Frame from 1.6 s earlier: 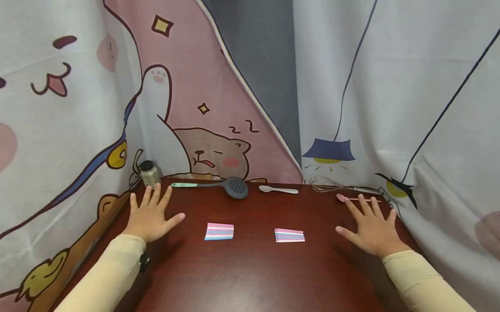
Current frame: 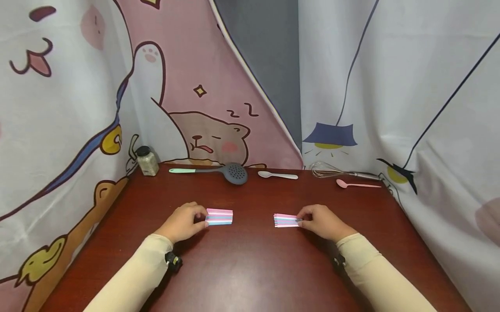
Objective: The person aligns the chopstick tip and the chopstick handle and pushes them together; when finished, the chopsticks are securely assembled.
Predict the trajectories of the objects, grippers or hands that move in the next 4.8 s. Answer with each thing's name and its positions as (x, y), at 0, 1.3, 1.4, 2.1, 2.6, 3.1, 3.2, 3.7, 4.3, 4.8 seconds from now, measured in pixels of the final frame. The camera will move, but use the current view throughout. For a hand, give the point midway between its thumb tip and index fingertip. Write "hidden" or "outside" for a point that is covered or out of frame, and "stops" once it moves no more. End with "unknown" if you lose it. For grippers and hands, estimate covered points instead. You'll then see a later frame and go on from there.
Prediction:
blue chopstick handle: (219, 224) (219, 224) (219, 224) (220, 223) (219, 225) (229, 224) (233, 224) (246, 221) (249, 226) (251, 227)
blue chopstick tip: (287, 222) (287, 222) (286, 221) (286, 219) (287, 217) (284, 218) (282, 218) (278, 226) stops
left hand: (212, 221) (213, 227) (214, 227) (214, 225) (213, 227) (223, 226) (226, 226) (240, 226) (244, 229) (245, 229)
right hand: (304, 223) (302, 225) (301, 225) (303, 225) (304, 219) (299, 220) (297, 220) (289, 228) stops

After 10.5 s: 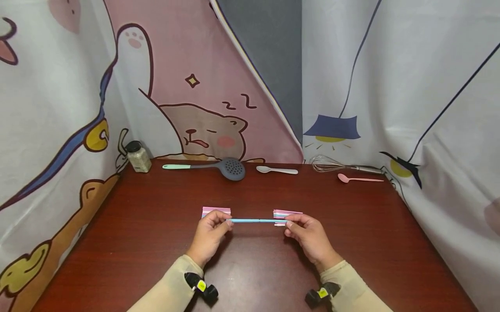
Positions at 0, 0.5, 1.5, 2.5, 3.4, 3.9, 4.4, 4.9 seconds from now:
blue chopstick handle: (244, 220) (244, 221) (242, 218) (190, 195) (185, 204) (184, 205) (184, 205) (180, 208)
blue chopstick tip: (273, 221) (274, 221) (271, 220) (214, 188) (208, 193) (207, 194) stops
left hand: (236, 222) (236, 222) (231, 218) (181, 200) (175, 208) (173, 212) (175, 212) (211, 216)
right hand: (291, 223) (292, 223) (292, 222) (306, 214) (304, 221) (303, 222) stops

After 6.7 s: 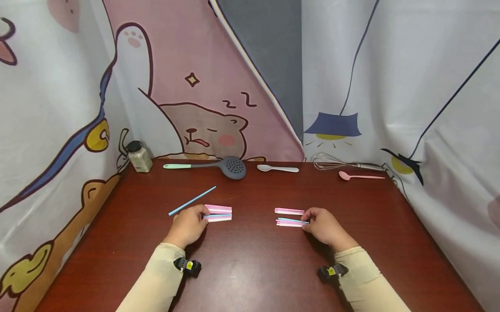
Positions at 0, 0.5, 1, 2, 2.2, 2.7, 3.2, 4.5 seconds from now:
blue chopstick handle: (218, 216) (219, 216) (219, 217) (243, 221) (244, 222) (245, 222) (244, 221) (243, 218)
blue chopstick tip: (291, 220) (292, 222) (291, 222) (276, 221) (275, 222) (274, 221) stops
left hand: (213, 218) (213, 220) (214, 220) (237, 225) (238, 225) (238, 225) (238, 225) (237, 220)
right hand: (309, 226) (309, 226) (308, 225) (294, 225) (294, 224) (293, 225) (292, 225) (293, 220)

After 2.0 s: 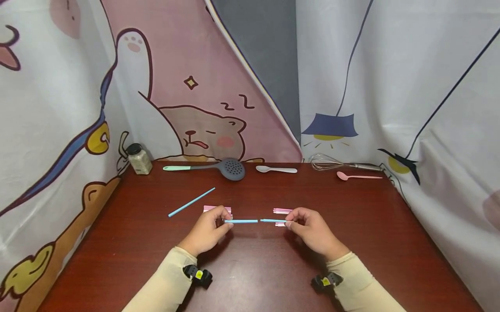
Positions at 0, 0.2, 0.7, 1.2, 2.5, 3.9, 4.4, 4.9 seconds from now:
blue chopstick handle: (242, 221) (243, 222) (243, 222) (243, 220) (241, 218) (193, 193) (183, 198) (182, 205)
blue chopstick tip: (274, 221) (274, 221) (272, 221) (272, 220) (271, 218) (217, 182) (205, 189) (205, 192)
left hand: (236, 225) (237, 225) (237, 225) (237, 225) (236, 220) (186, 200) (176, 203) (174, 208)
right hand: (292, 224) (292, 224) (291, 224) (290, 225) (291, 220) (304, 223) (304, 225) (305, 227)

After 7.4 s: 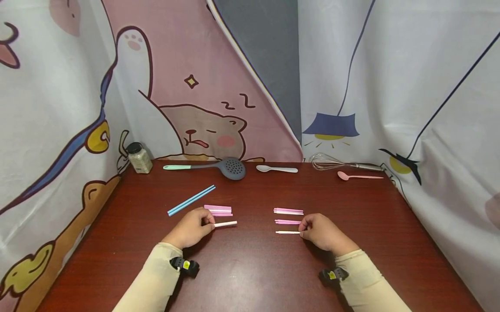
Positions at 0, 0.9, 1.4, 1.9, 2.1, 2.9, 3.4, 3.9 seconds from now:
white chopstick handle: (224, 224) (243, 222) stops
white chopstick tip: (289, 232) (271, 222) (270, 221) (271, 221) (271, 224) (270, 221) stops
left hand: (218, 227) (236, 226) (237, 225) (237, 224) (238, 225) (236, 222) stops
right hand: (307, 235) (289, 226) (288, 226) (288, 226) (288, 227) (288, 225) stops

